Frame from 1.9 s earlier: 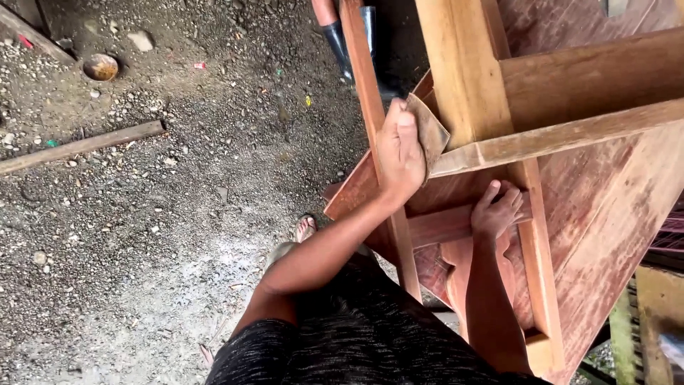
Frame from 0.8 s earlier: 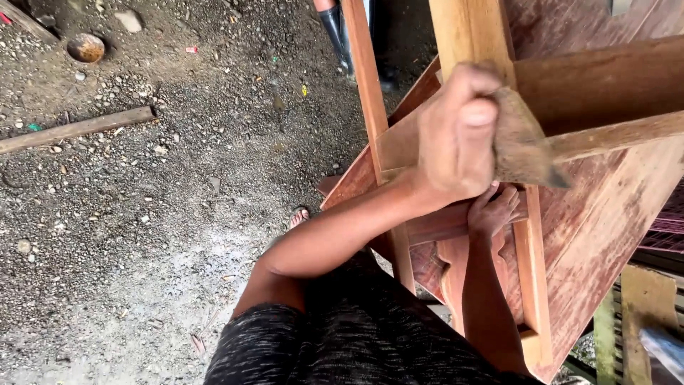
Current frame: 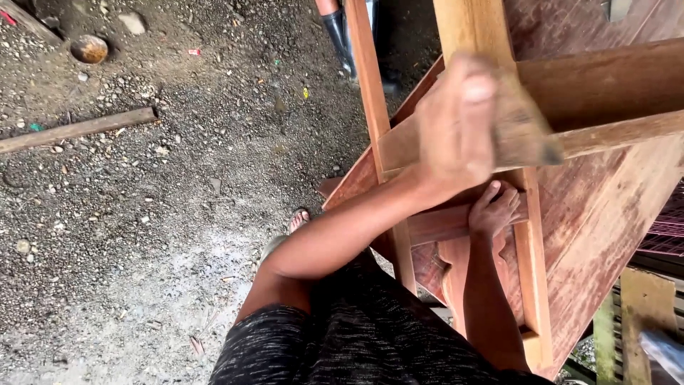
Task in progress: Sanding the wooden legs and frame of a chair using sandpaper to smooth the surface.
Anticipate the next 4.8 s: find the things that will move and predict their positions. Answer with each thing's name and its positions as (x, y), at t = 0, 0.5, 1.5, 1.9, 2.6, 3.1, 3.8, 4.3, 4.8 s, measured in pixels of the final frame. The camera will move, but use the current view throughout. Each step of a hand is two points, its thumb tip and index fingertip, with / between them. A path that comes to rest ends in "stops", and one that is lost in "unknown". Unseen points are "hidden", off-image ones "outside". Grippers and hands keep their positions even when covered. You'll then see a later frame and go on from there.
folded brown sandpaper: (519, 128) (433, 119) (497, 132) (473, 126) (423, 134) (447, 125) (429, 130) (428, 126) (467, 112)
left hand: (470, 98)/(488, 102) (400, 86)/(435, 113) (441, 115)/(474, 100) (430, 118)/(471, 100) (399, 132)/(425, 134) (413, 113)/(443, 113) (421, 118)/(438, 116) (398, 109)/(422, 105) (412, 101)/(452, 106)

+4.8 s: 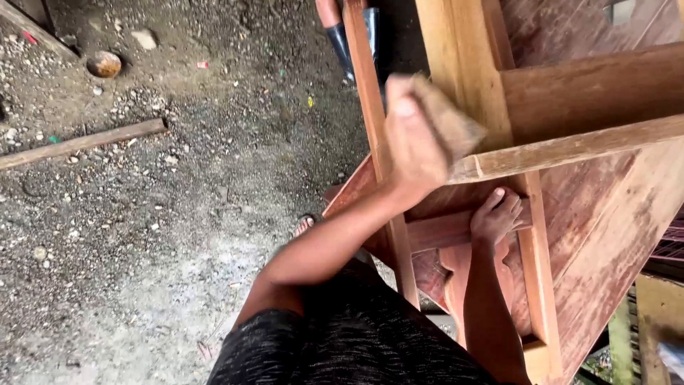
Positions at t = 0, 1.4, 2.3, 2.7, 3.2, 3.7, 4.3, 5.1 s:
folded brown sandpaper: (452, 123) (442, 141) (431, 150) (441, 146) (473, 148) (488, 135) (417, 140) (430, 138)
left hand: (397, 113)/(438, 118) (406, 126)/(430, 121) (397, 133)/(422, 133) (410, 127)/(431, 125) (434, 128)/(453, 131) (452, 103)/(462, 108) (405, 123)/(413, 122) (413, 123)/(422, 118)

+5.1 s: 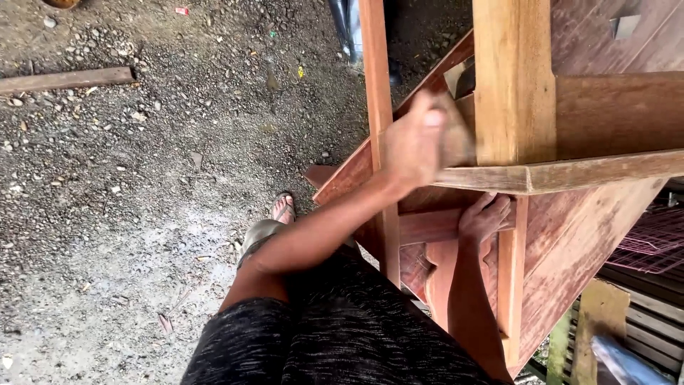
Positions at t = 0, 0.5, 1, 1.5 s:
folded brown sandpaper: (456, 134) (440, 128) (443, 124) (442, 139)
left hand: (443, 116)/(450, 110) (415, 108)/(432, 109) (406, 92)/(448, 101) (410, 131)/(428, 129)

